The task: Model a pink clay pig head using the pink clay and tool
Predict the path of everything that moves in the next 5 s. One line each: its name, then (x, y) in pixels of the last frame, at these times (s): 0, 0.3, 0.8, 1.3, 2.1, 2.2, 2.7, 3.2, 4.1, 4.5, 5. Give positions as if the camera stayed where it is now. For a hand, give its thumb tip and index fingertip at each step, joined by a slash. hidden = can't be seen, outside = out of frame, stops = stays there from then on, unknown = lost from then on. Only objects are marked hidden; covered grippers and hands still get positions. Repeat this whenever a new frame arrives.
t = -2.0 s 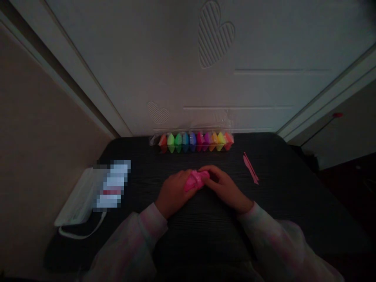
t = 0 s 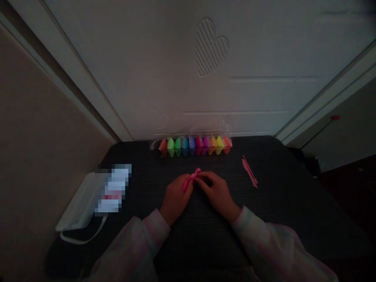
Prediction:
left hand: (191, 181)/(194, 177) (191, 181)/(194, 178) (193, 181)/(195, 179) (190, 180)/(192, 176) (192, 181)/(194, 177) (192, 180)/(195, 177) (194, 189)/(198, 176) (193, 189)/(198, 181) (193, 189)/(197, 179) (192, 187)/(195, 178) (193, 185)/(195, 177)

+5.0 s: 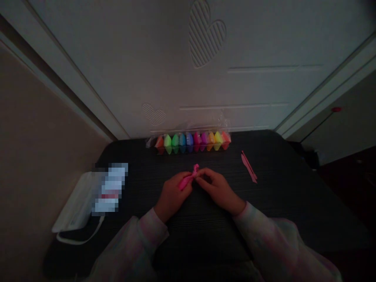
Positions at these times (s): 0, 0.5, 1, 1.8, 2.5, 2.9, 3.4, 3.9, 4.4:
pink clay packet: (187, 179) (188, 181) (188, 179) (186, 176) (186, 187) (184, 189) (185, 190) (186, 183) (188, 180)
left hand: (190, 183)/(193, 175) (193, 185)/(194, 176) (192, 183)/(192, 174) (192, 182)/(192, 169) (188, 178)/(188, 179) (189, 179)/(189, 181) (191, 179)/(189, 183) (186, 184)/(188, 174) (190, 180)/(187, 175)
right hand: (196, 179)/(193, 179) (194, 181)/(194, 180) (193, 181)/(192, 179) (194, 183)/(186, 169) (198, 197)/(190, 173) (198, 191)/(193, 181) (192, 192)/(186, 181) (193, 185)/(188, 174) (193, 186)/(190, 174)

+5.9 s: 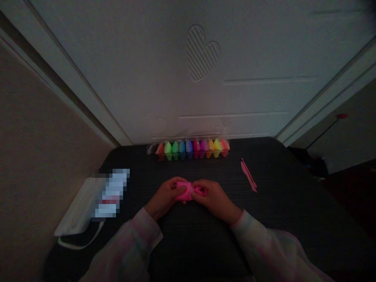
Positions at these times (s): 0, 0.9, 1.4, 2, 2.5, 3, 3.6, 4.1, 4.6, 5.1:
pink clay packet: (184, 191) (172, 178) (182, 183) (182, 186) (183, 188) (171, 176) (174, 178) (171, 176) (167, 176) (167, 175)
small pink clay lump: hidden (210, 183) (202, 192) (201, 187) (202, 190) (213, 189) (212, 191) (208, 179) (206, 178) (206, 185)
left hand: (189, 188)/(187, 184) (172, 176)/(171, 172) (184, 184)/(181, 177) (185, 184)/(182, 178) (186, 186)/(184, 181) (173, 173)/(170, 171) (175, 175)/(172, 172) (172, 173)/(170, 171) (168, 175)/(164, 166) (169, 177)/(165, 170)
right hand: (192, 194)/(188, 189) (207, 177)/(208, 180) (197, 180)/(198, 174) (193, 188)/(191, 180) (194, 188)/(191, 190) (205, 177)/(205, 182) (204, 175)/(205, 174) (207, 178)/(209, 171) (203, 180)/(199, 171) (206, 182)/(206, 187)

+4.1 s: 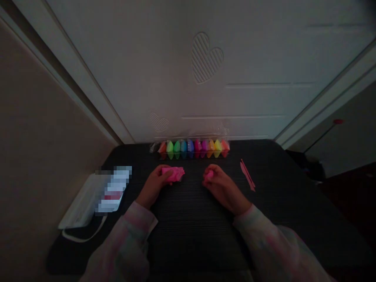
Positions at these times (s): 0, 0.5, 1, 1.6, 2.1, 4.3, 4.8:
small pink clay lump: (209, 176) (207, 176) (207, 182) (193, 183) (191, 181) hidden hidden
left hand: (174, 170)/(172, 169) (170, 172)/(166, 164) (171, 175)/(167, 168) (196, 190)/(197, 178) (190, 180)/(189, 180) (180, 175)/(201, 167) unknown
right hand: (208, 176)/(210, 169) (205, 177)/(200, 169) (208, 179)/(207, 184) (196, 182)/(195, 177) (195, 182)/(193, 183) (167, 220)/(163, 181) (159, 237)/(154, 188)

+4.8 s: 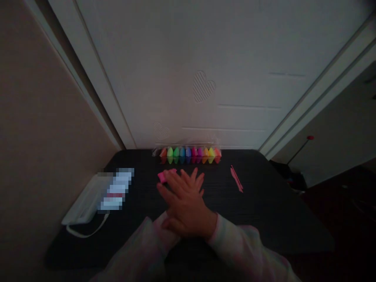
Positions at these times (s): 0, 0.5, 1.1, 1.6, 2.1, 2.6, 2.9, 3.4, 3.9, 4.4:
small pink clay lump: hidden hidden (187, 188) (192, 183) (191, 186) (194, 182) (195, 183) (193, 183) (195, 185) (199, 185)
right hand: (165, 218)/(161, 181) (176, 190)/(176, 165) (190, 192)/(189, 181) (192, 188)/(192, 181) (192, 192)/(190, 180) (192, 189)/(192, 180) (195, 186)/(193, 182) (194, 186)/(194, 178) (193, 188)/(192, 185) (198, 184)/(198, 183)

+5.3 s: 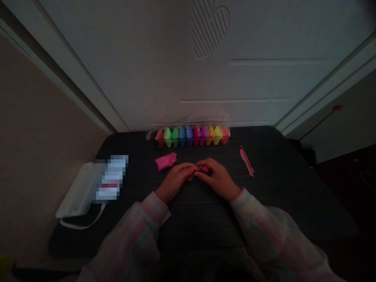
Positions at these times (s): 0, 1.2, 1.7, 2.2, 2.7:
small pink clay lump: (203, 168) (217, 163) (214, 159) hidden hidden
small pink clay lump: (192, 175) (182, 172) (184, 170) (182, 168) (183, 177)
left hand: (195, 169)/(198, 171) (188, 162)/(190, 163) (187, 162)/(190, 161) (183, 156)/(186, 167) (189, 163)/(190, 164)
right hand: (196, 173)/(195, 167) (216, 158)/(213, 159) (211, 157)/(208, 160) (210, 162)/(207, 156) (207, 162)/(206, 153)

